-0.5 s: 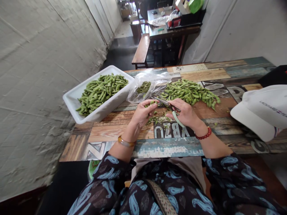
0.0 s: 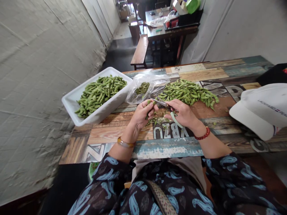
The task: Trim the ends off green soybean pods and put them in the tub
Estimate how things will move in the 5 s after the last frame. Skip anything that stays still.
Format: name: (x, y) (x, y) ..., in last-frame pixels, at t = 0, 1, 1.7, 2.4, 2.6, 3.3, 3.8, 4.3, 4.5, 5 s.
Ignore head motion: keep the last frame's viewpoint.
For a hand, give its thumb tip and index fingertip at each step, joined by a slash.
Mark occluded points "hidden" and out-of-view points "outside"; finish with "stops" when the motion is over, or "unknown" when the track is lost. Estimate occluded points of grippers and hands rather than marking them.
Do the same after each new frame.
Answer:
scissors with pale green handles: (168, 106) (166, 109) (170, 106) (165, 108) (164, 109) (166, 108) (175, 100) stops
handful of green soybean pods: (150, 105) (149, 108) (150, 105) (149, 107) (149, 107) (148, 106) (138, 92) hidden hidden hidden
left hand: (155, 104)/(155, 104) (160, 108)/(158, 107) (158, 107)/(154, 106) (159, 106)/(155, 107) (159, 107)/(155, 107) (157, 107)/(154, 106) (141, 81)/(141, 85) (143, 96)/(143, 97) (140, 105)/(140, 106) (143, 99)/(138, 98)
right hand: (164, 117)/(163, 104) (163, 119)/(161, 107) (165, 114)/(165, 103) (163, 119)/(161, 107) (162, 120)/(161, 108) (164, 116)/(163, 107) (169, 107)/(170, 98) stops

